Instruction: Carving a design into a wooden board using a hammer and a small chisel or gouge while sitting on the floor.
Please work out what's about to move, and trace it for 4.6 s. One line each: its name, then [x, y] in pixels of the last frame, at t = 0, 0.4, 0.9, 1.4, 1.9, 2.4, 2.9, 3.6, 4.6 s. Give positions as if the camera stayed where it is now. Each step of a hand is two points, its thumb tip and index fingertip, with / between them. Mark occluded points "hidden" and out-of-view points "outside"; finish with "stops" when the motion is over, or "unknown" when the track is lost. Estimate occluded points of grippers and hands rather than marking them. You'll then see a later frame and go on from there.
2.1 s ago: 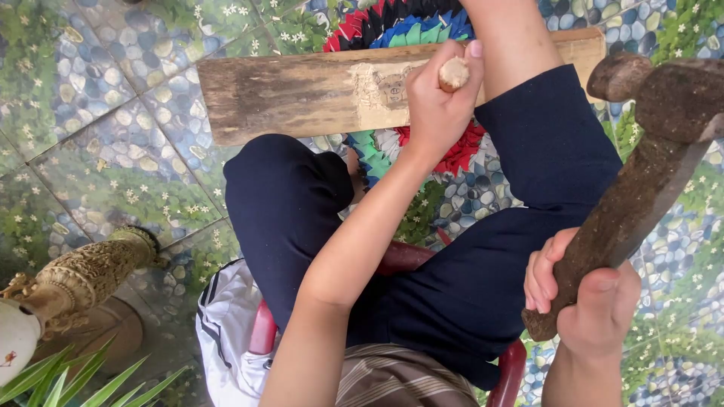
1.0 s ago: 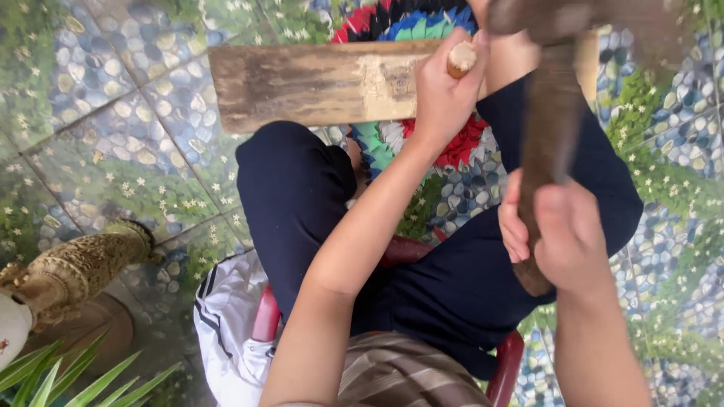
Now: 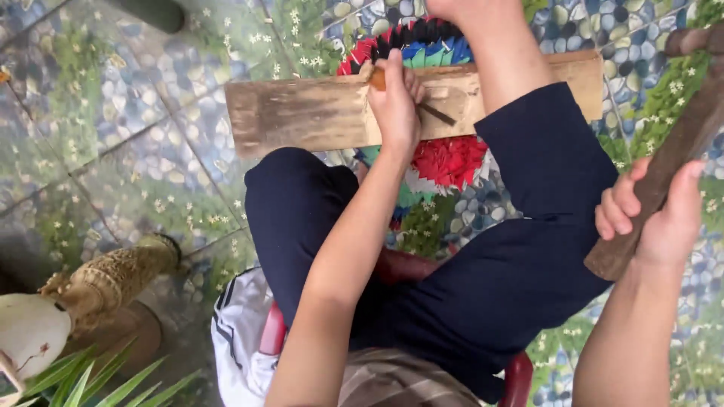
chisel with orange wooden handle: [405, 95] [449, 85] [432, 180] [428, 186] [406, 193] [406, 177] [406, 174] [414, 138] [430, 189]
left hand: [397, 53]/[394, 84] [462, 80]/[471, 92] [462, 180]/[462, 162] [481, 195]/[475, 134] [426, 178]/[445, 151] [419, 166]/[452, 129] [416, 159]/[451, 125] [432, 122]/[436, 126] [478, 181]/[466, 175]

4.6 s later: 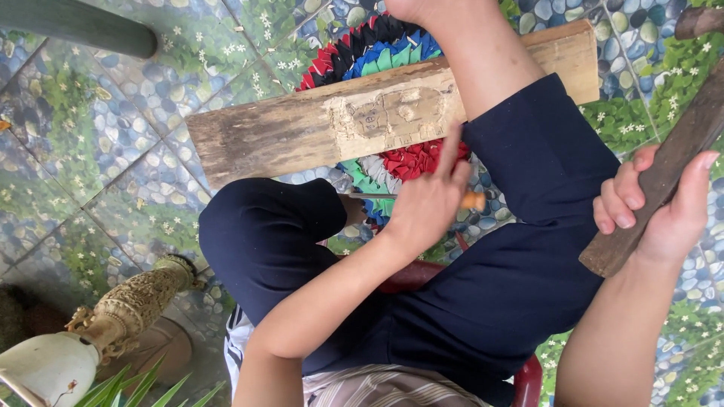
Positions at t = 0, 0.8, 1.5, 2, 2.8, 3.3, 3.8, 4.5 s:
claw hammer with dark wooden handle: [677, 153] [676, 151] [681, 143] [687, 149] [688, 165] [661, 203] [630, 213] [576, 223]
chisel with orange wooden handle: [416, 199] [419, 201] [457, 252] [300, 195] [328, 116] [326, 103] [421, 135] [418, 140]
left hand: [467, 185]/[452, 181] [453, 196]/[458, 185] [502, 289]/[481, 270] [272, 155]/[286, 167] [317, 72]/[340, 96] [342, 69]/[351, 97] [470, 113]/[444, 133] [454, 115]/[446, 134]
right hand: [707, 158]/[638, 169] [707, 157]/[636, 169] [713, 152]/[642, 164] outside/[645, 160] outside/[654, 172] [684, 197]/[658, 167] [664, 211]/[610, 207] [574, 263]/[525, 257]

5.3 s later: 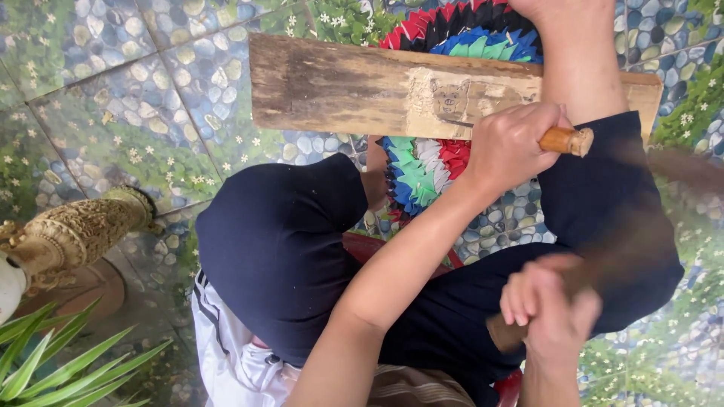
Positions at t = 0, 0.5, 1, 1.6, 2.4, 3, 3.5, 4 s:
claw hammer with dark wooden handle: [611, 258] [666, 373] [605, 239] [605, 264] [655, 342] [651, 284] [662, 282] [661, 287]
chisel with orange wooden handle: [518, 135] [519, 129] [517, 132] [517, 136] [512, 139] [498, 173] [549, 167] [518, 134]
left hand: [552, 121]/[553, 133] [556, 109]/[554, 129] [549, 116]/[551, 132] [548, 120]/[551, 137] [536, 127]/[545, 142] [541, 166]/[514, 188] [612, 149]/[577, 176] [571, 115]/[558, 134]
right hand: [541, 266]/[539, 264] [712, 378]/[660, 379] [532, 272]/[536, 264] [529, 275]/[540, 265] [614, 323]/[663, 311] [584, 283]/[585, 276] [617, 276]/[614, 274] [622, 281]/[612, 279]

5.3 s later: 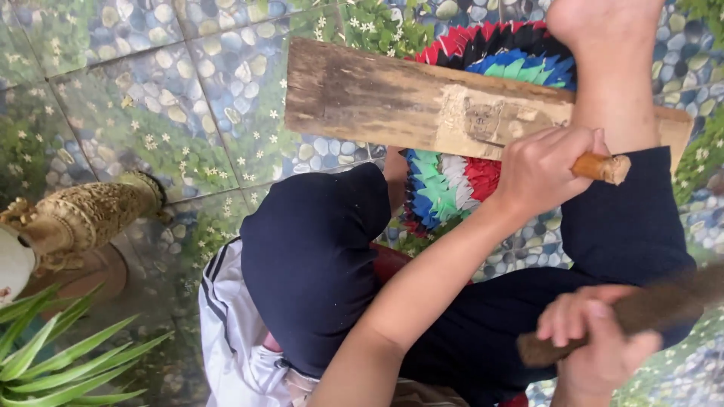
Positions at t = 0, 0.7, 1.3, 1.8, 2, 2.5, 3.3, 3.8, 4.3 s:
claw hammer with dark wooden handle: [662, 303] [696, 350] [681, 359] [661, 279] [654, 299] [676, 315] [694, 354] [676, 358] [644, 260]
chisel with orange wooden handle: [550, 158] [561, 206] [556, 160] [566, 157] [570, 161] [574, 176] [562, 170] [567, 156] [569, 162]
left hand: [600, 136]/[583, 161] [619, 200]/[580, 222] [608, 133]/[574, 170] [619, 133]/[594, 159] [625, 139]/[599, 166] [610, 173]/[607, 183] [617, 162]/[601, 178] [619, 138]/[600, 157] [632, 158]/[608, 162]
right hand: [591, 304]/[585, 327] [673, 325]/[678, 323] [641, 337]/[649, 338] [590, 294]/[585, 288] [583, 289]/[591, 281] [612, 310]/[615, 299] [624, 335]/[625, 338] [608, 340]/[614, 336] [559, 280]/[562, 283]

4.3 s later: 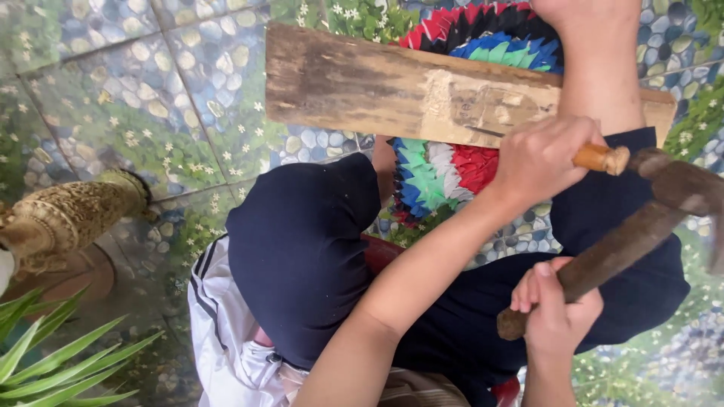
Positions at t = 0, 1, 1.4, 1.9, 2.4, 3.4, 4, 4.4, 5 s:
claw hammer with dark wooden handle: [624, 243] [686, 317] [693, 329] [687, 325] [693, 332] [604, 254] [633, 380] [573, 316] [578, 327]
chisel with orange wooden handle: [550, 148] [490, 103] [486, 110] [485, 113] [496, 113] [534, 143] [527, 144] [539, 153] [536, 161]
left hand: [610, 142]/[588, 147] [565, 84]/[518, 112] [530, 76]/[489, 116] [535, 87]/[502, 122] [548, 82]/[503, 120] [576, 148]/[560, 153] [581, 140]/[562, 153] [570, 155]/[574, 156] [564, 170]/[548, 175]
right hand: [543, 265]/[546, 269] [634, 301]/[634, 303] [637, 311]/[635, 314] [619, 312]/[620, 314] [619, 320]/[618, 323] [528, 285]/[526, 293] [593, 350]/[599, 354] [523, 299]/[526, 298] [520, 318]/[522, 310]

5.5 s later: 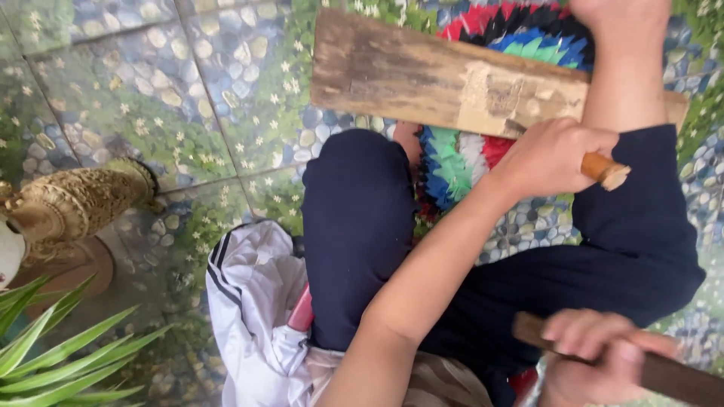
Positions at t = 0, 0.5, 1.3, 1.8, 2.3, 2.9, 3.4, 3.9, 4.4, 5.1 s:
claw hammer with dark wooden handle: [662, 373] [632, 308] [667, 323] [643, 316] [619, 269] [637, 315] [611, 280] [639, 325] [684, 362] [658, 327]
chisel with orange wooden handle: [568, 153] [558, 168] [563, 169] [570, 166] [567, 168] [566, 168] [562, 171] [562, 167] [566, 174] [562, 167]
left hand: [597, 162]/[580, 169] [583, 183]/[579, 184] [593, 184]/[577, 185] [593, 181]/[580, 176] [588, 188]/[579, 182] [581, 180]/[580, 178] [573, 184]/[580, 179] [571, 181]/[572, 178] [584, 189]/[577, 190] [570, 179]/[573, 176]
right hand: [625, 347]/[636, 343] [563, 303]/[564, 299] [598, 314]/[600, 314] [596, 328]/[601, 310] [552, 283]/[551, 289] [556, 308]/[554, 310] [548, 302]/[548, 304] [550, 305]/[553, 307] [605, 334]/[601, 343] [575, 319]/[575, 321]

